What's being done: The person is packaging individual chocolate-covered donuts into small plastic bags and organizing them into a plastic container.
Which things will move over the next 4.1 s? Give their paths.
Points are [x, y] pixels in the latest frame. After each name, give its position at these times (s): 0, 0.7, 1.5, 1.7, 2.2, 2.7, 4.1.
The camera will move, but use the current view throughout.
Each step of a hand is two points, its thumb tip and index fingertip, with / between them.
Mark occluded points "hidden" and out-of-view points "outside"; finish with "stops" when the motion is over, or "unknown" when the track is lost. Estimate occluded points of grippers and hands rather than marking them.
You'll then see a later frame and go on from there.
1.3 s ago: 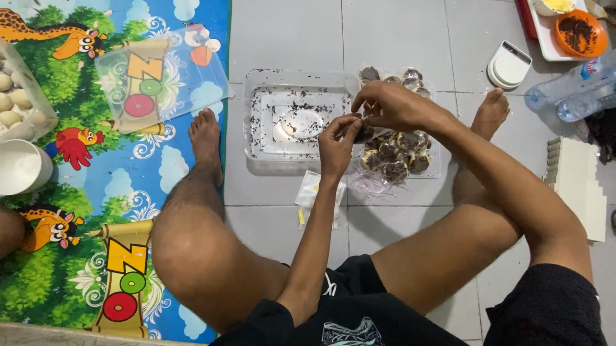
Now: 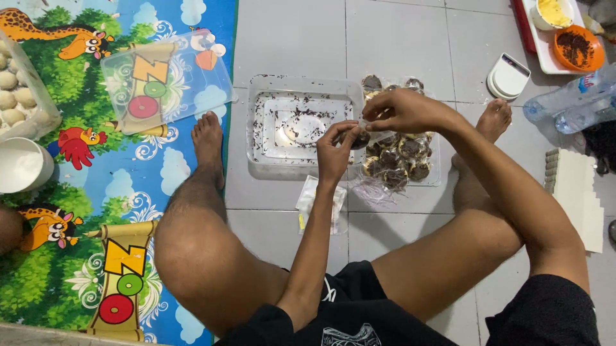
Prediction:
right hand: [370, 130]/[362, 119] [370, 121]/[361, 125] [372, 126]/[368, 130] [372, 127]/[369, 131] [368, 127]/[368, 136] [373, 127]/[372, 135] [364, 132]/[364, 129]

